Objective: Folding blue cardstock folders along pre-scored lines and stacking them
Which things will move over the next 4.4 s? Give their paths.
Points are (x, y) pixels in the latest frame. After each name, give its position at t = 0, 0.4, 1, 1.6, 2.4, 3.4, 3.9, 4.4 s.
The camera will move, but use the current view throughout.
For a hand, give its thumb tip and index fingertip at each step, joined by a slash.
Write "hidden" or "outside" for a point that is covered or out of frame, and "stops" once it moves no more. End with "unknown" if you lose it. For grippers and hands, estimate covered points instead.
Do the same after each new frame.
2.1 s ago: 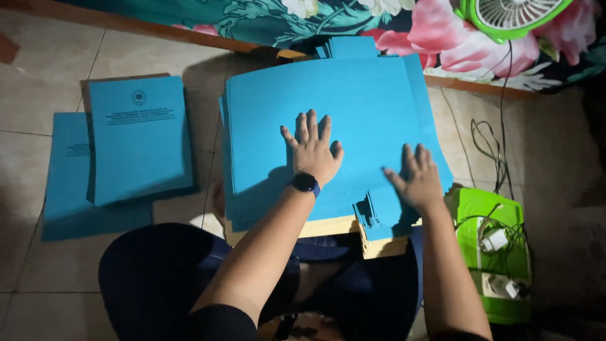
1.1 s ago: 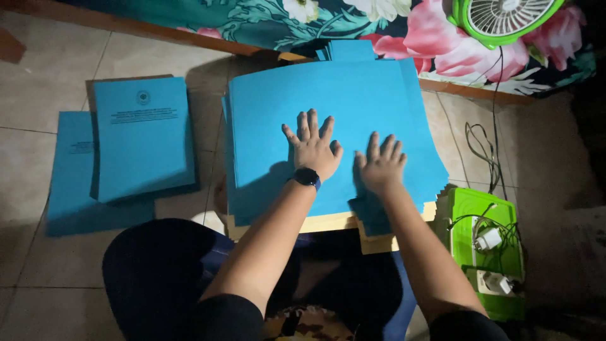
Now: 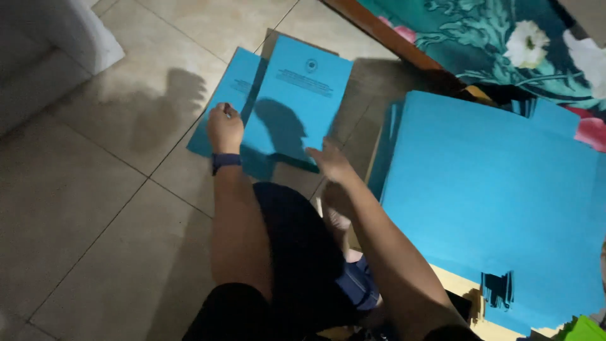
blue cardstock folder: (297, 99) (295, 93) (318, 60) (558, 200) (532, 198) (506, 189) (500, 193) (489, 192)
left hand: (227, 110)/(231, 109) (247, 120)/(246, 125) (246, 91)/(248, 77) (483, 215)/(491, 200) (490, 241)/(493, 207) (424, 144)/(413, 142) (481, 198)/(489, 180) (483, 200)/(490, 177)
right hand: (306, 147)/(324, 144) (304, 145)/(317, 147) (328, 137)/(335, 140) (582, 284)/outside (543, 270)/(569, 267) (482, 225)/(475, 201) (474, 223)/(487, 201) (525, 239)/(541, 233)

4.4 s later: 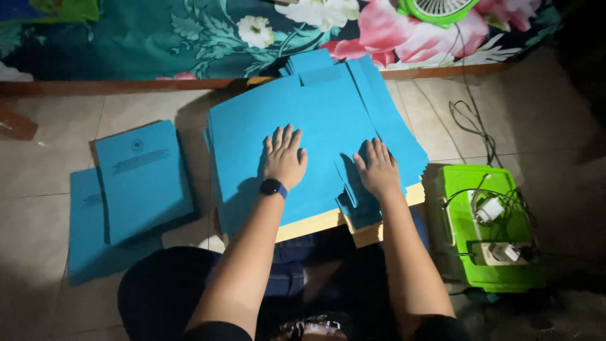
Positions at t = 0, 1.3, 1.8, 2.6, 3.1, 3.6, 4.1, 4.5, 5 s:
left hand: (303, 151)/(299, 132) (308, 159)/(295, 133) (307, 159)/(295, 137) (307, 160)/(296, 137) (309, 161)/(297, 137) (310, 167)/(296, 137) (315, 165)/(301, 137) (315, 161)/(301, 136) (313, 159)/(300, 137)
right hand: (354, 155)/(368, 142) (343, 116)/(352, 87) (367, 181)/(369, 132) (343, 173)/(355, 146) (326, 140)/(345, 113) (292, 96)/(295, 73) (295, 89)/(304, 73) (330, 102)/(343, 81) (354, 175)/(371, 136)

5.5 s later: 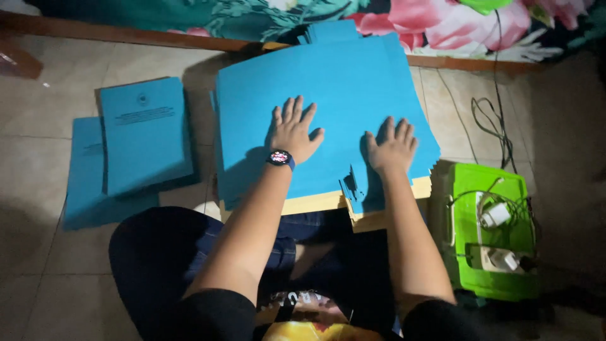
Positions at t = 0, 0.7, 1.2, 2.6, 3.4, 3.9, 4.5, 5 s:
blue cardstock folder: (146, 134) (146, 134) (152, 132) (350, 73) (354, 102) (353, 95) (301, 109) (318, 120)
left hand: (321, 130)/(313, 106) (126, 148)/(131, 149) (107, 176)/(118, 183) (287, 136)/(286, 122) (328, 155)/(318, 127) (314, 154)/(307, 130) (229, 80)/(236, 97) (239, 140)/(217, 124)
right hand: (367, 133)/(392, 119) (218, 176)/(213, 153) (199, 171)/(214, 170) (403, 131)/(414, 115) (395, 142)/(410, 130) (399, 119)/(371, 120) (301, 151)/(301, 133) (323, 144)/(338, 124)

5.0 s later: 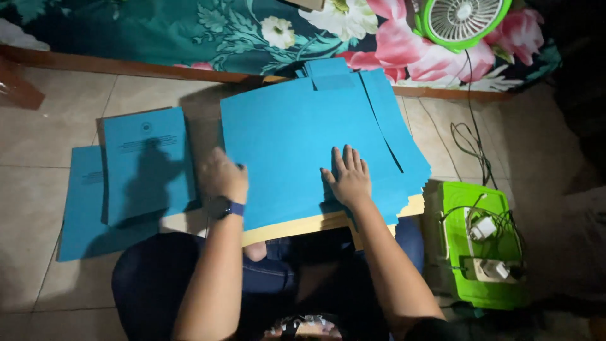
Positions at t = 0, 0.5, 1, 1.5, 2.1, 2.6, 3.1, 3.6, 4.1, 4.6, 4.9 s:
blue cardstock folder: (317, 147) (305, 147) (302, 146) (297, 147) (298, 147) (303, 145) (308, 137) stops
left hand: (241, 168)/(219, 153) (312, 159)/(303, 139) (312, 158)/(301, 138) (312, 158)/(301, 139) (312, 162)/(299, 140) (314, 161)/(298, 137) (320, 163)/(308, 141) (310, 152)/(298, 128) (314, 158)/(302, 136) stops
right hand: (323, 169)/(336, 149) (340, 159)/(348, 146) (371, 150)/(377, 133) (356, 119)/(361, 101) (361, 131)/(368, 112) (346, 105)/(354, 86) (321, 209)/(326, 201) (296, 207)/(302, 205) (342, 162)/(352, 159) (333, 186)/(337, 172) (344, 177)/(339, 157)

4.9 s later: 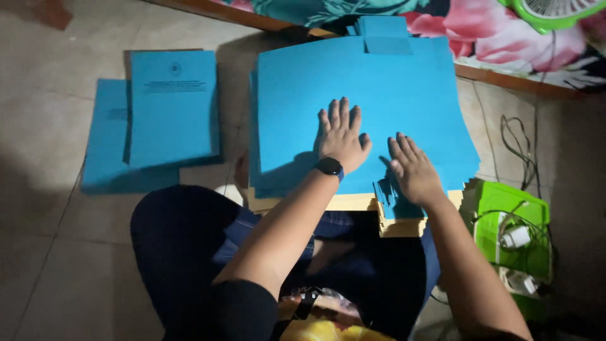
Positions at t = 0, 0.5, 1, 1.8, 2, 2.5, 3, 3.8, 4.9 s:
left hand: (366, 136)/(356, 109) (365, 139)/(361, 111) (368, 139)/(362, 111) (374, 145)/(364, 111) (371, 146)/(364, 112) (367, 134)/(360, 107) (364, 134)/(358, 108) (343, 146)/(344, 127) (321, 148)/(323, 123)
right hand: (391, 160)/(390, 137) (389, 146)/(401, 125) (372, 76)/(390, 61) (368, 37)/(376, 26) (376, 59)/(385, 35) (406, 148)/(432, 123) (418, 146)/(438, 132) (385, 139)/(413, 126) (325, 67)/(339, 46)

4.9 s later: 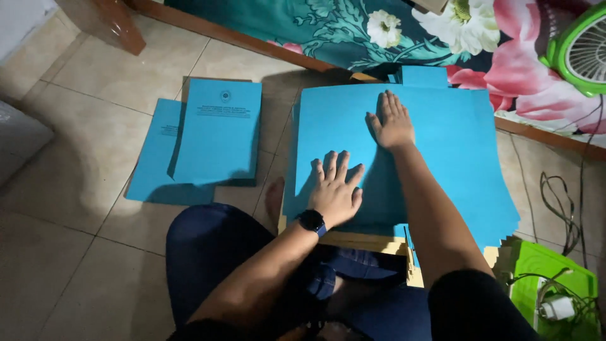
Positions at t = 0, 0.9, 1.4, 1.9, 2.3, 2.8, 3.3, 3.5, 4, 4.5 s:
blue cardstock folder: (220, 131) (220, 131) (228, 131) (212, 137) (218, 134) (230, 121) (274, 90) (376, 99) (411, 165) (404, 157)
left hand: (358, 191)/(362, 167) (206, 167)/(206, 166) (197, 163)/(184, 170) (217, 141)/(214, 150) (212, 153)/(214, 155) (204, 146)/(205, 152) (217, 158)/(195, 195) (287, 170)/(266, 192) (340, 176)/(316, 164) (361, 176)/(349, 152)
right hand: (370, 113)/(385, 94) (255, 181)/(262, 175) (258, 173)/(267, 170) (234, 171)/(238, 155) (253, 174)/(269, 160) (264, 171)/(273, 165) (345, 167)/(367, 148) (459, 200)/(493, 195) (507, 206)/(524, 201) (502, 200)/(523, 197)

